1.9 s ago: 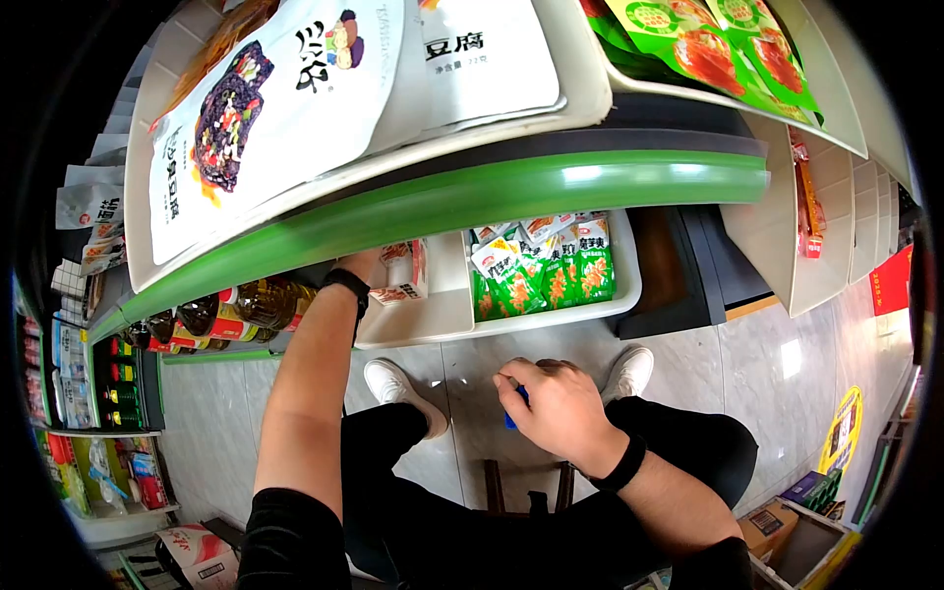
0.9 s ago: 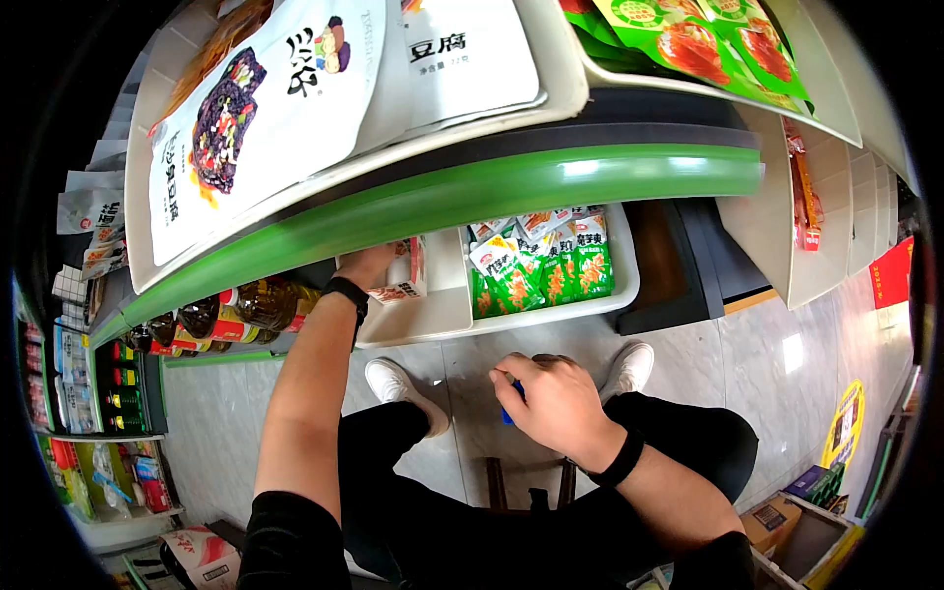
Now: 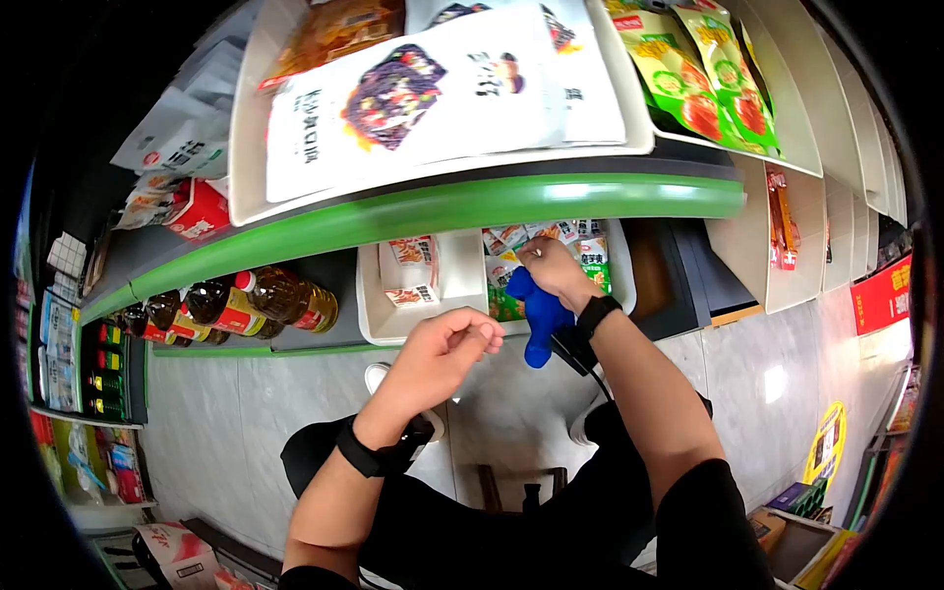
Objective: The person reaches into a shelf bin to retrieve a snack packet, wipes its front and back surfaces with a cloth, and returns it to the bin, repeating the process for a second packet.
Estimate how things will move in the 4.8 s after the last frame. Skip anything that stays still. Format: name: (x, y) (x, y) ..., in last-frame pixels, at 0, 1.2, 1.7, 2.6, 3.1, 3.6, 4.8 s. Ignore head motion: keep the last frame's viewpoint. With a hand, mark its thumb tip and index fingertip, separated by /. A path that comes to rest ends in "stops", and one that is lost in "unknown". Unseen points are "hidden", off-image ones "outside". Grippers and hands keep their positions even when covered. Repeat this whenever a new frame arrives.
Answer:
blue cloth: (540, 314) (578, 317) (535, 444) (517, 354) (552, 340) (537, 321) (511, 337)
red and white snack packet: hidden hidden (505, 322) (494, 329) (507, 332) (512, 355) (501, 389)
left hand: (489, 328)/(502, 337) (477, 300)/(495, 308) (479, 298)/(489, 285) (501, 337)/(509, 299) (491, 317)/(504, 297) (510, 345)/(521, 321) (511, 377)/(525, 330)
right hand: (521, 257)/(520, 257) (583, 259)/(569, 235) (526, 403)/(506, 381) (513, 400)/(509, 332) (567, 355)/(565, 302) (546, 358)/(537, 304) (525, 387)/(506, 336)

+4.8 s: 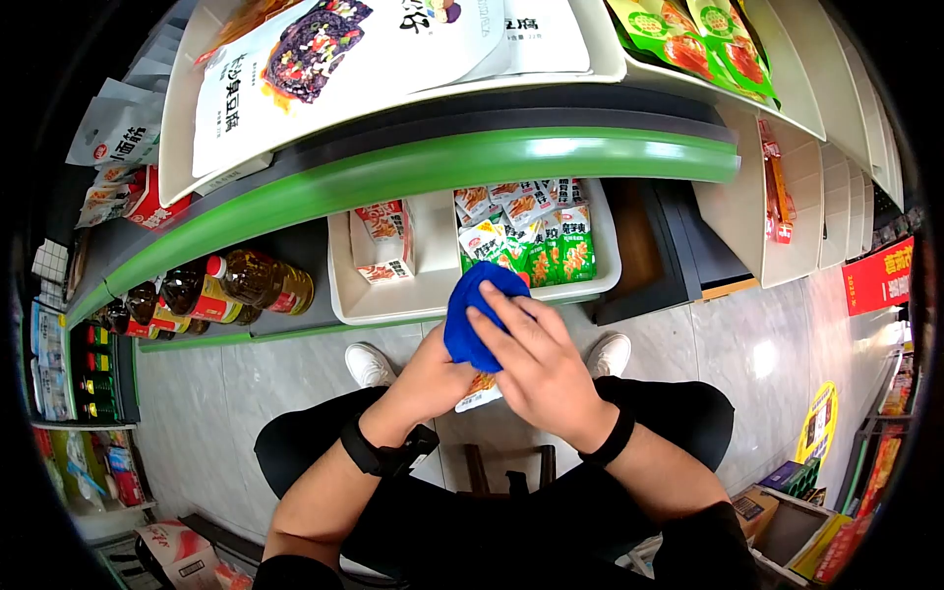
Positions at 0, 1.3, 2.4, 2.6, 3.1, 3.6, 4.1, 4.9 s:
blue cloth: (481, 313) (544, 283) (489, 306) (532, 300) (487, 308) (504, 294) (463, 355) (461, 356)
red and white snack packet: (475, 369) (473, 325) (483, 370) (482, 329) (461, 337) (457, 324) (469, 327) (471, 332)
left hand: (485, 356)/(500, 304) (472, 319)/(475, 285) (480, 356)/(495, 322) (476, 326)/(482, 294) (439, 295)/(473, 290) (434, 283)/(471, 282) (435, 287)/(474, 290) (438, 284)/(487, 295)
right hand: (499, 367)/(475, 312) (554, 309)/(551, 255) (502, 355)/(488, 302) (547, 318)/(541, 275) (500, 359)/(480, 310) (521, 343)/(503, 290) (484, 399)/(454, 370) (479, 399)/(454, 375)

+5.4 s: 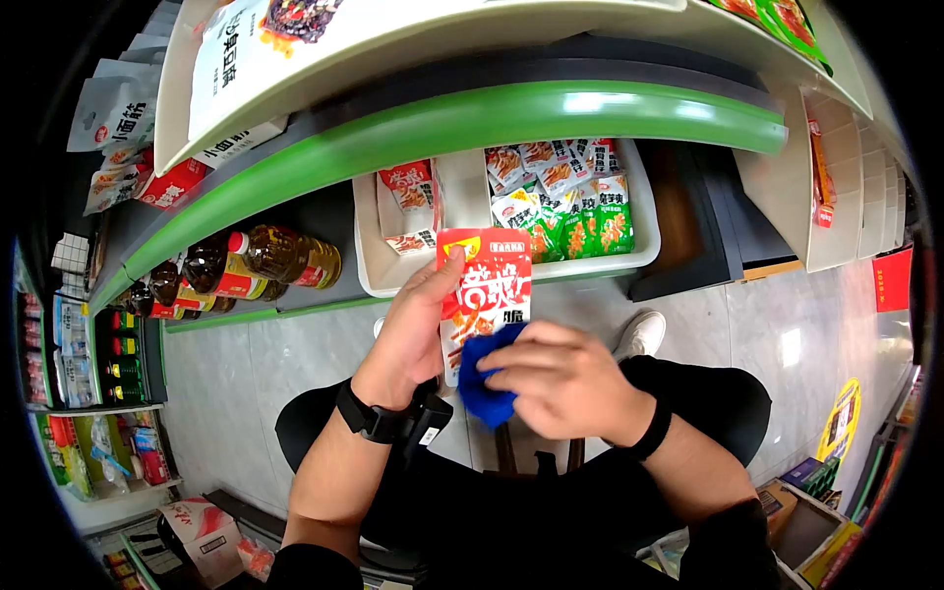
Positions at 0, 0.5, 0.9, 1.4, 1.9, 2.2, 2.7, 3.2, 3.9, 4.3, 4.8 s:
blue cloth: (488, 375) (495, 318) (479, 383) (488, 317) (526, 335) (517, 280) (497, 343) (518, 296) (519, 282) (488, 342) (505, 319)
red and white snack packet: (484, 302) (495, 295) (476, 290) (483, 282) (469, 285) (490, 309) (457, 279) (477, 299) (480, 302) (464, 286) (473, 292)
left hand: (454, 246)/(491, 249) (449, 245)/(512, 250) (424, 229)/(478, 214) (438, 237)/(489, 217) (421, 233)/(473, 220) (454, 246)/(513, 233) (399, 232)/(454, 218) (430, 243)/(481, 227) (439, 244)/(491, 226) (409, 236)/(461, 222) (426, 242)/(473, 224)
right hand: (523, 394)/(498, 383) (504, 371)/(486, 339) (503, 408)/(490, 394) (507, 368)/(485, 333) (555, 347)/(536, 339) (531, 332)/(515, 284) (525, 369)/(507, 354) (530, 341)/(505, 298) (531, 339)/(506, 291) (517, 384)/(489, 368) (516, 364)/(500, 345)

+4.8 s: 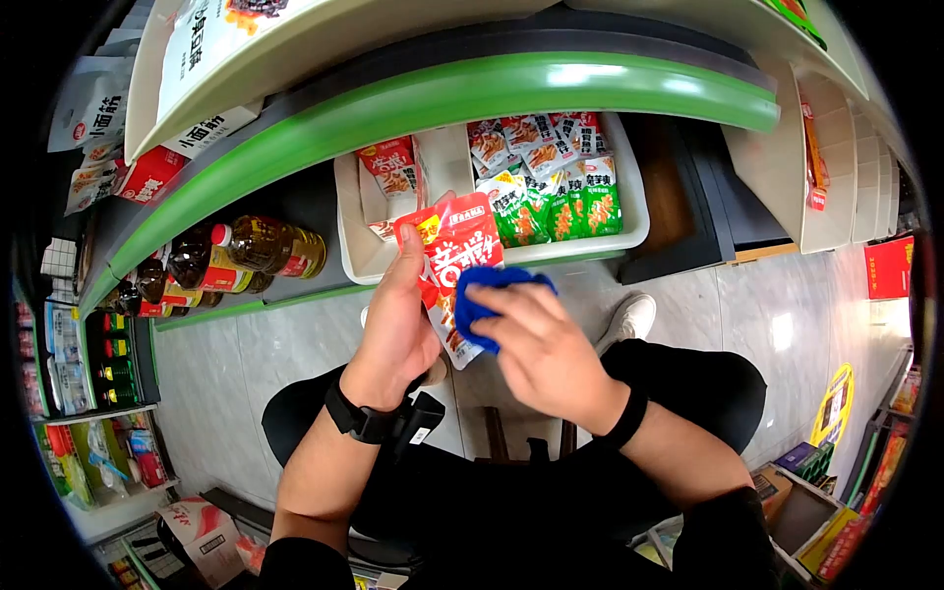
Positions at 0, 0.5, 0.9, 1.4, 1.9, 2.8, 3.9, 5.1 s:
blue cloth: (490, 302) (515, 291) (472, 342) (530, 312) (485, 345) (499, 288) (536, 266) (579, 254)
red and white snack packet: (456, 274) (456, 274) (462, 275) (440, 262) (458, 293) (525, 270) (498, 296) (492, 281)
left hand: (406, 224)/(455, 205) (406, 222)/(464, 219) (406, 226)/(457, 211) (385, 211)/(423, 211) (432, 235)/(449, 229) (507, 318)/(513, 262) (502, 296)/(503, 247) (491, 278)/(485, 228)
right hand: (502, 349)/(485, 329) (538, 321)/(519, 301) (483, 384)/(477, 374) (540, 304)/(521, 286) (481, 379)/(477, 345) (505, 350)/(501, 310) (542, 296)/(540, 256) (583, 270)/(586, 226)

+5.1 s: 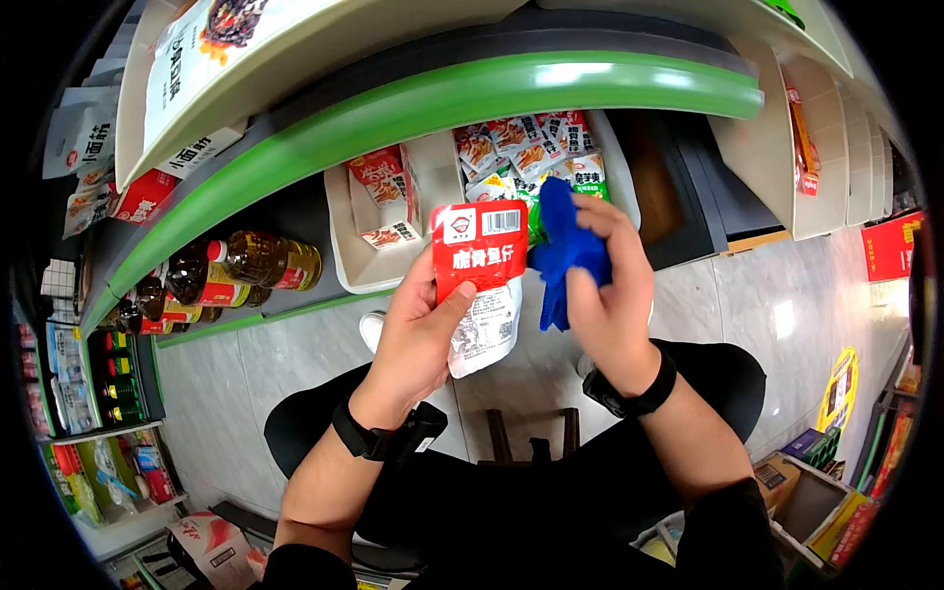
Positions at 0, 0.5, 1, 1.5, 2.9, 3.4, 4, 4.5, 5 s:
blue cloth: (565, 254) (512, 257) (558, 261) (530, 268) (508, 273) (534, 264) (520, 268) (541, 262) (494, 298)
red and white snack packet: (479, 285) (486, 305) (464, 280) (486, 296) (469, 296) (481, 295) (481, 303) (465, 286) (469, 307)
left hand: (478, 282)/(471, 233) (489, 303)/(484, 242) (459, 279)/(454, 231) (480, 295)/(480, 241) (477, 293)/(474, 241) (476, 295)/(481, 243) (485, 301)/(487, 245) (460, 285)/(461, 236) (435, 250)/(478, 226)
right hand: (570, 269)/(570, 225) (513, 304)/(502, 249) (565, 282)/(570, 215) (528, 287)/(532, 230) (508, 319)/(491, 259) (535, 279)/(541, 222) (516, 297)/(518, 224) (542, 279)/(533, 220) (497, 348)/(473, 289)

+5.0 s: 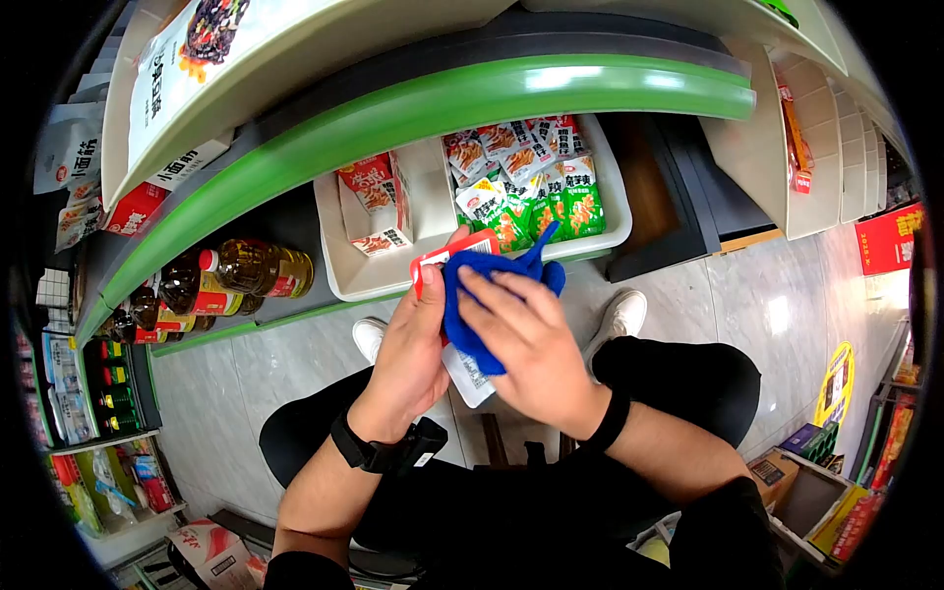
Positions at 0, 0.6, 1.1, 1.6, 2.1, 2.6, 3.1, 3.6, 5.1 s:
blue cloth: (484, 305) (476, 309) (495, 271) (469, 301) (476, 310) (478, 294) (458, 348) (460, 327) (472, 344)
red and white snack packet: (459, 316) (458, 318) (461, 318) (460, 322) (467, 320) (460, 325) (452, 293) (457, 290) (434, 277)
left hand: (423, 260)/(467, 234) (415, 262)/(474, 258) (413, 259)/(474, 250) (414, 263)/(476, 258) (422, 265)/(484, 265) (413, 264)/(479, 256) (386, 251)/(472, 255) (391, 257)/(471, 260) (369, 239)/(430, 231)
right hand: (488, 355)/(463, 298) (485, 362)/(456, 305) (503, 309)/(492, 247) (492, 346)/(463, 289) (483, 361)/(454, 306) (495, 345)/(471, 282) (482, 385)/(452, 349) (480, 378)/(440, 344) (497, 369)/(484, 360)

